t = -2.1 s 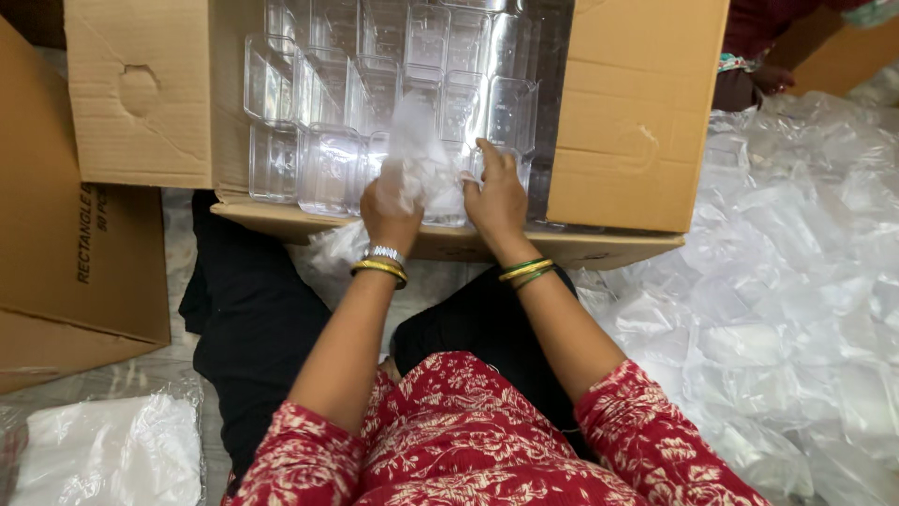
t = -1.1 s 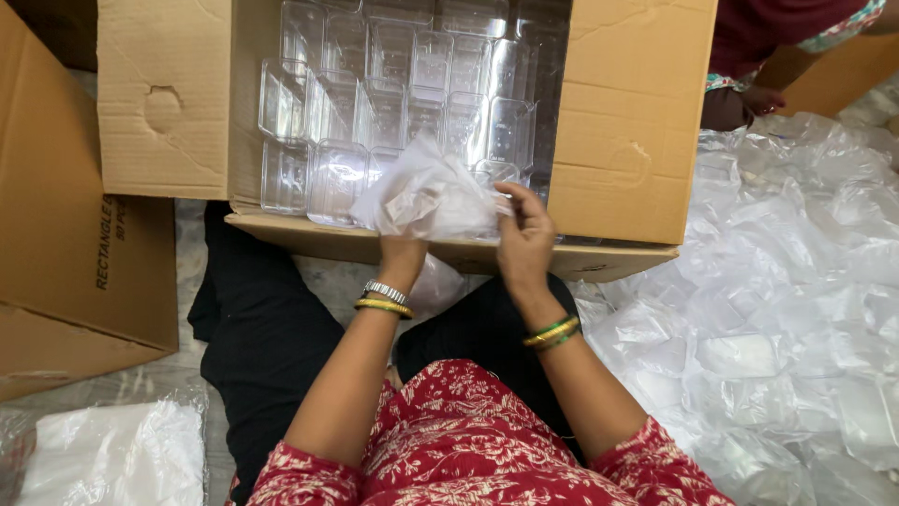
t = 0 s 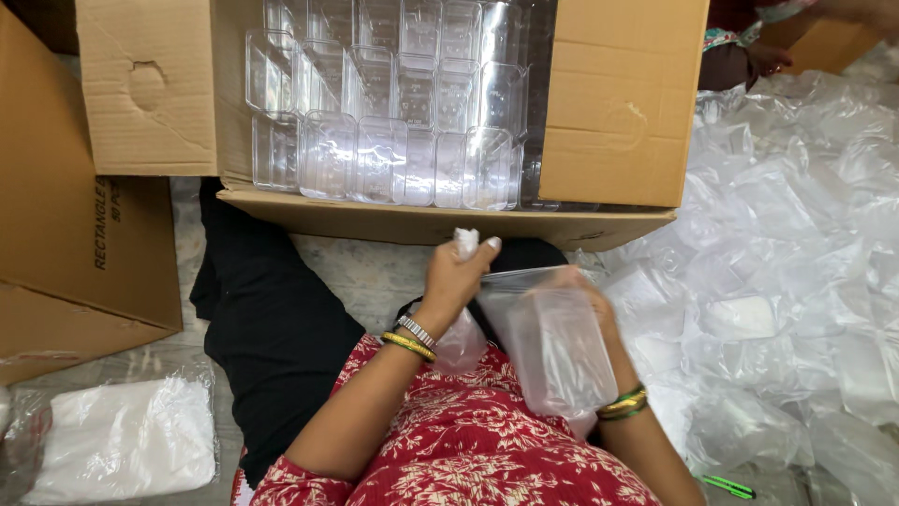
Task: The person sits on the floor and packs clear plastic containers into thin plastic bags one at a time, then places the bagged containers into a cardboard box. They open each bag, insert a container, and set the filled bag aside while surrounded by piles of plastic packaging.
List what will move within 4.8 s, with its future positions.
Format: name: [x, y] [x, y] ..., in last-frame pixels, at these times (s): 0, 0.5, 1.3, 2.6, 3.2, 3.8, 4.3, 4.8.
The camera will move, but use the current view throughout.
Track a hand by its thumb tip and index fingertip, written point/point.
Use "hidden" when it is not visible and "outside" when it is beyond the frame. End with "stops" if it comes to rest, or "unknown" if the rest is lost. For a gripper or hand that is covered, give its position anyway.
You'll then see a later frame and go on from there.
bunch of thin plastic bags: [458, 339] [480, 320] [498, 324] [444, 315] [441, 307] [447, 326] [315, 224] [317, 224]
clear plastic container: [549, 337] [768, 335] hidden hidden hidden hidden hidden hidden
thin plastic bag: [555, 351] [761, 339] hidden hidden hidden hidden hidden hidden
thin plastic bag: hidden hidden hidden [452, 288] [446, 287] [459, 278] [406, 181] [393, 193]
left hand: [496, 244]/[485, 268] [489, 249]/[488, 246] [477, 237]/[502, 238] [428, 239]/[430, 243] [418, 234]/[420, 244] [405, 227]/[412, 245] [374, 157]/[364, 138] [374, 161]/[348, 125]
right hand: [570, 280]/[550, 286] [827, 321]/[822, 319] [491, 273]/[494, 266] [477, 224]/[471, 236] [464, 241]/[458, 246] [512, 190]/[501, 202] [419, 164]/[419, 120] [407, 141]/[393, 115]

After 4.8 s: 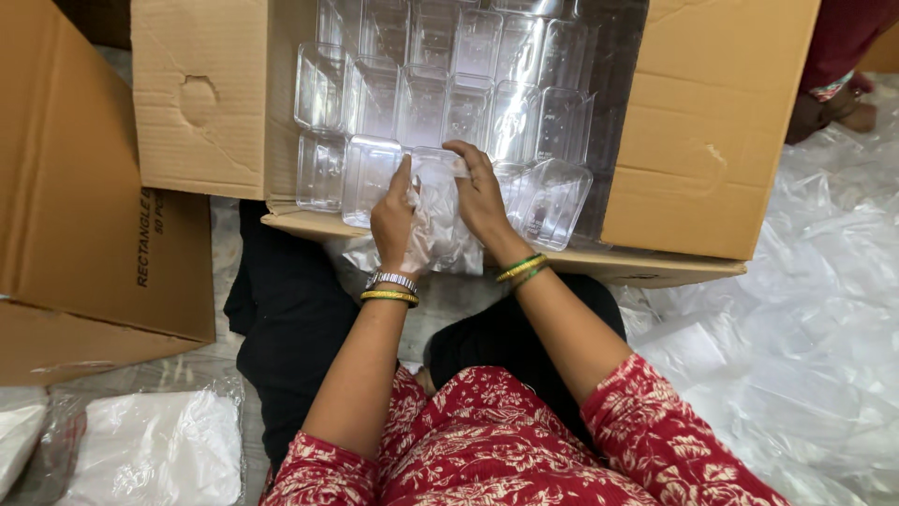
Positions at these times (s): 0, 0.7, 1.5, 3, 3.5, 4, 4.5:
bunch of thin plastic bags: [360, 254] [441, 360] [461, 400] [512, 350] [502, 352] [492, 355] [490, 351]
clear plastic container: [435, 190] [492, 262] [575, 387] hidden hidden hidden hidden
thin plastic bag: [440, 225] [484, 275] [579, 399] hidden hidden hidden hidden
left hand: [423, 191]/[400, 152] [452, 233]/[464, 225] [517, 305]/[509, 320] [504, 300]/[519, 293] [514, 314]/[505, 305] [508, 311]/[490, 303] [464, 286]/[490, 290]
right hand: [459, 171]/[446, 144] [533, 224]/[511, 193] [593, 336]/[576, 339] [538, 325]/[542, 310] [522, 313]/[520, 286] [526, 312]/[527, 306] [537, 304]/[533, 296]

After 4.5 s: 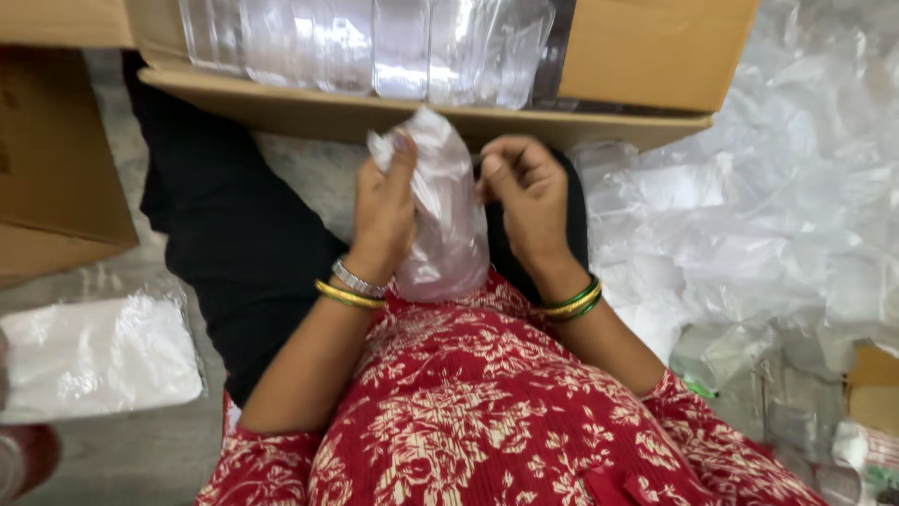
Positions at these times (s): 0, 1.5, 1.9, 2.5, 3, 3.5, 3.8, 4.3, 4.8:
bunch of thin plastic bags: [438, 218] [446, 212] [458, 227] [451, 203] [439, 163] [416, 203] [407, 246] [437, 261] [408, 277]
clear plastic container: [514, 56] [514, 56] [514, 56] [514, 56] [493, 57] [480, 110] [464, 160] [591, 228] [768, 249]
thin plastic bag: hidden [459, 198] [468, 208] [471, 69] [471, 38] [461, 126] [448, 180] [591, 240] [760, 255]
left hand: [402, 144]/[435, 151] [451, 165]/[442, 161] [447, 154]/[450, 164] [450, 95]/[458, 94] [448, 33]/[447, 16] [447, 93]/[452, 61] [445, 130]/[451, 111] [479, 180]/[476, 195] [511, 238]/[486, 247]
right hand: [487, 161]/[483, 154] [487, 159]/[484, 164] [497, 164]/[489, 184] [566, 75]/[571, 73] [524, 38]/outside [536, 78]/[529, 29] [506, 133]/[493, 87] [640, 190]/[635, 174] [814, 259]/[871, 259]

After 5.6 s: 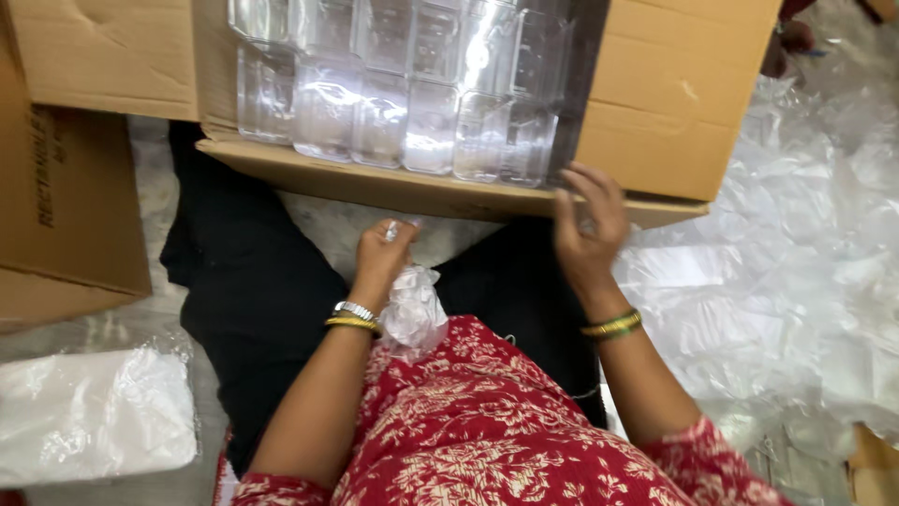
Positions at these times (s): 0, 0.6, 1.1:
clear plastic container: [326, 110] [322, 107] [465, 93]
right hand: [561, 192]/[569, 176] [304, 114]/[315, 34] [435, 75]/[465, 31]

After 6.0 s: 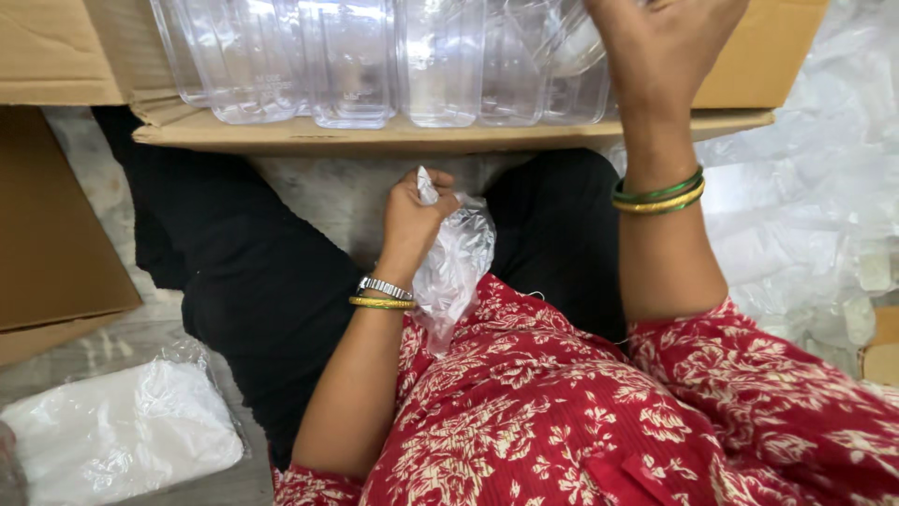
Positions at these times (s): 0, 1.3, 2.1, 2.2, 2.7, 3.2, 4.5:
bunch of thin plastic bags: [452, 264] [526, 303] [496, 334] [505, 313] [456, 206] [531, 285] [497, 292]
clear plastic container: [565, 34] hidden hidden hidden [520, 41] [591, 175] hidden
thin plastic bag: hidden [550, 267] [535, 285] [546, 223] [466, 20] [573, 163] hidden
left hand: [459, 199]/[449, 184] [532, 230]/[518, 197] [514, 218]/[528, 249] [501, 200]/[516, 204] [480, 17]/outside [554, 141]/[557, 125] [540, 201]/[540, 192]
right hand: outside/[640, 9] [588, 222]/[592, 209] [657, 178]/[637, 197] [722, 144]/[705, 152] outside [652, 161]/[606, 127] [832, 174]/[881, 162]

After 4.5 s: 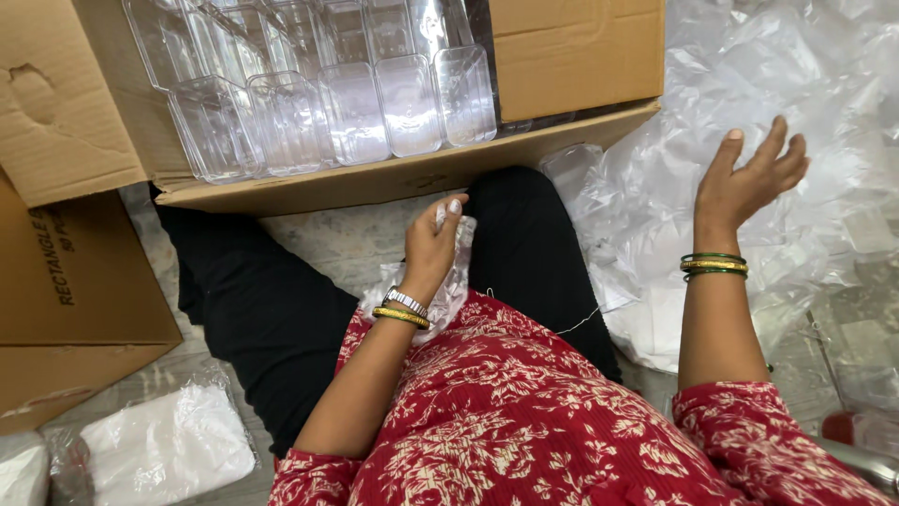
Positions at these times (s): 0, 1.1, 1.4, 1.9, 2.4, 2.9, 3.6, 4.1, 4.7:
bunch of thin plastic bags: [438, 288] [448, 272] [445, 274] [446, 277] [446, 279] [447, 285] [462, 287] [431, 283] [395, 190]
thin plastic bag: hidden hidden hidden hidden [450, 264] [458, 259] [466, 267] [425, 228] [387, 123]
left hand: [457, 206]/[461, 200] [433, 201]/[429, 191] [424, 194]/[427, 196] [426, 199]/[424, 194] [411, 199]/[424, 216] [455, 230]/[451, 207] [415, 210]/[433, 228] [355, 155]/[381, 168] [347, 103]/[340, 106]
right hand: [738, 140]/[780, 119] [463, 214]/[466, 203] [464, 202]/[463, 210] [465, 206]/[459, 190] [478, 207]/[477, 212] [503, 201]/[501, 191] [478, 206]/[476, 216] [483, 145]/[477, 163] [395, 70]/[382, 45]

